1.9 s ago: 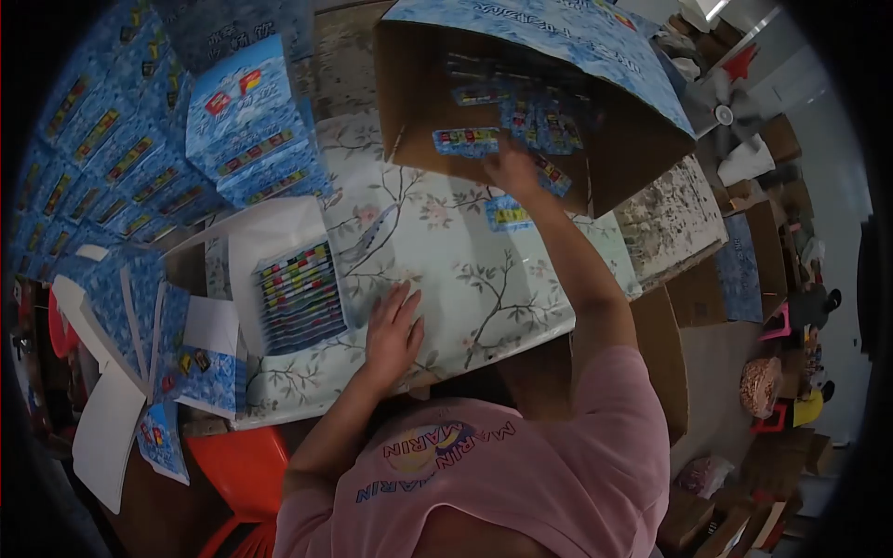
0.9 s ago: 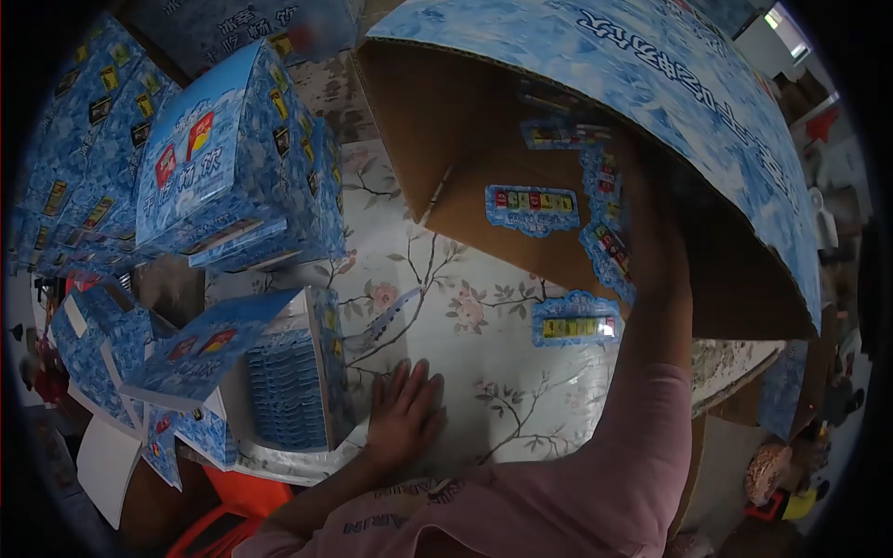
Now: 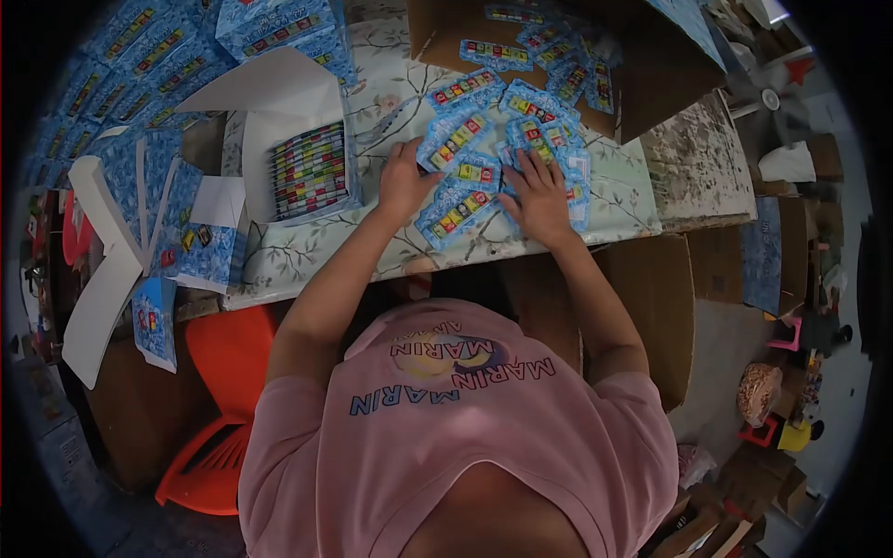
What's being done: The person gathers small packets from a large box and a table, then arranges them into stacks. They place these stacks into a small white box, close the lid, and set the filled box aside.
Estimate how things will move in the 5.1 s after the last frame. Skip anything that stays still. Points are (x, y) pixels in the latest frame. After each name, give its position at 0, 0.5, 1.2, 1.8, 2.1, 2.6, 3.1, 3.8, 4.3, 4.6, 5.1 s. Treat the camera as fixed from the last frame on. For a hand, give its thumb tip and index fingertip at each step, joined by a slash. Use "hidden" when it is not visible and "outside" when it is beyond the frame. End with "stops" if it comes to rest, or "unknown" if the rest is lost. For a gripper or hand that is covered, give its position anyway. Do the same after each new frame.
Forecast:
stack of blue packets: (455, 142) (404, 192) (374, 252) (441, 211) (461, 204) (444, 191) (428, 203) (437, 192) (430, 211) (437, 202) (440, 207)
blue candy packet: (455, 216) (455, 216) (467, 214) (442, 179) hidden hidden hidden hidden hidden hidden hidden
blue candy packet: (465, 92) (465, 92) (465, 92) (465, 92) (465, 92) (465, 92) (465, 92) (464, 111) hidden hidden hidden
blue candy packet: (534, 144) (530, 119) (530, 119) (530, 119) (522, 116) (449, 172) hidden hidden hidden hidden hidden
left hand: (435, 173)/(421, 139) (377, 227)/(377, 220) (335, 270)/(338, 266) (420, 214)/(400, 181) (434, 215)/(434, 182) (416, 195)/(416, 157) (411, 225)/(409, 192) (421, 214)/(412, 163) (412, 232)/(397, 182) (428, 228)/(412, 173) (427, 229)/(418, 181)
right hand: (503, 197)/(507, 167) (466, 186)/(467, 144) (482, 201)/(476, 180) (465, 181)/(460, 172) (509, 111)/(533, 97) (467, 173)/(463, 168) (420, 138)/(422, 139) (470, 117)/(464, 89) (434, 201)/(433, 181) (442, 212)/(441, 177) (448, 194)/(449, 152)

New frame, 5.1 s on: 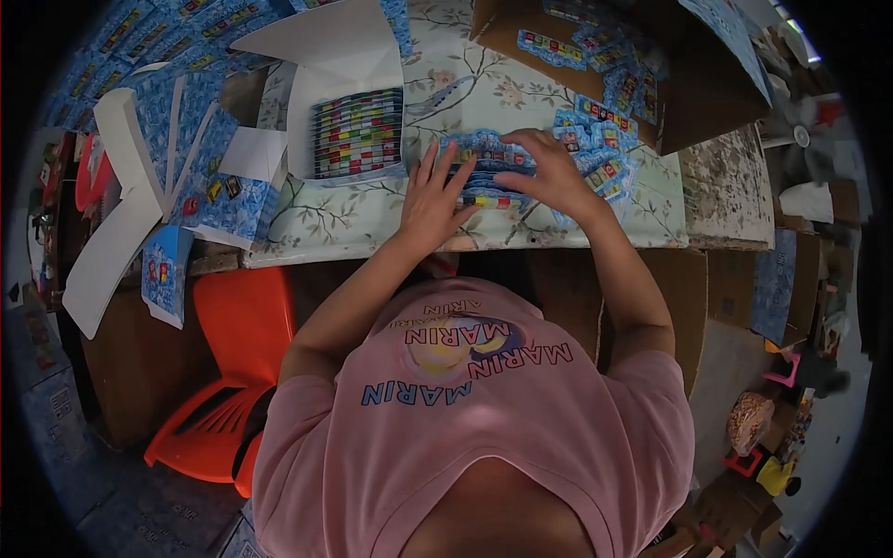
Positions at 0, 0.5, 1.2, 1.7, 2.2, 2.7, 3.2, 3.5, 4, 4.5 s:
small white box with blue printed lid: (352, 128) (352, 128) (358, 123) (380, 137) (382, 139) (396, 148) (374, 140) (379, 148) stops
stack of blue packets: (491, 187) (467, 177) (339, 82) (359, 99) (357, 101) hidden hidden hidden hidden hidden
blue candy packet: (486, 148) (459, 154) stops
left hand: (472, 208)/(473, 158) (432, 193)/(425, 151) (296, 122)/(299, 121) (321, 138)/(325, 143) (324, 138)/(326, 144) (325, 166)/(323, 149) (308, 161)/(299, 143) (367, 149)/(353, 118) (399, 120)/(360, 121) (395, 113)/(374, 98)
right hand: (502, 176)/(508, 135) (488, 204)/(489, 154) (363, 79)/(359, 52) (358, 85)/(363, 75) (358, 107)/(367, 92) (441, 111)/(459, 129) (422, 106)/(440, 121) (370, 84)/(375, 79) (370, 53)/(372, 47) (375, 63)/(379, 60)

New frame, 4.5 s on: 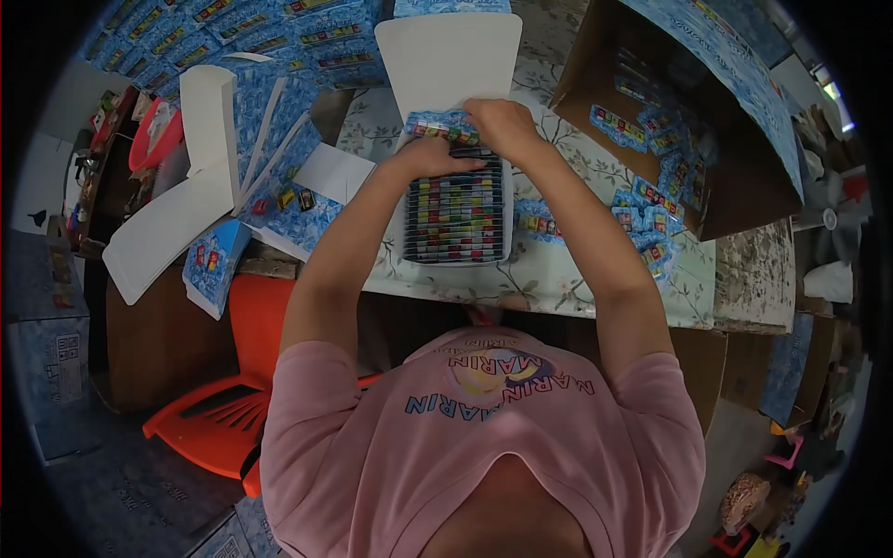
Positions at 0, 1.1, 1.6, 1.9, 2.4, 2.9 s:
left hand: (478, 169)/(458, 148) (413, 133)/(420, 137) (427, 171)/(422, 171) (431, 177)/(406, 158) (405, 200)/(420, 185) (431, 253)/(441, 221)
right hand: (471, 118)/(475, 117) (489, 137)/(504, 129) (486, 177)/(506, 161) (476, 189)/(507, 160) (496, 210)/(485, 196) (477, 252)/(468, 227)

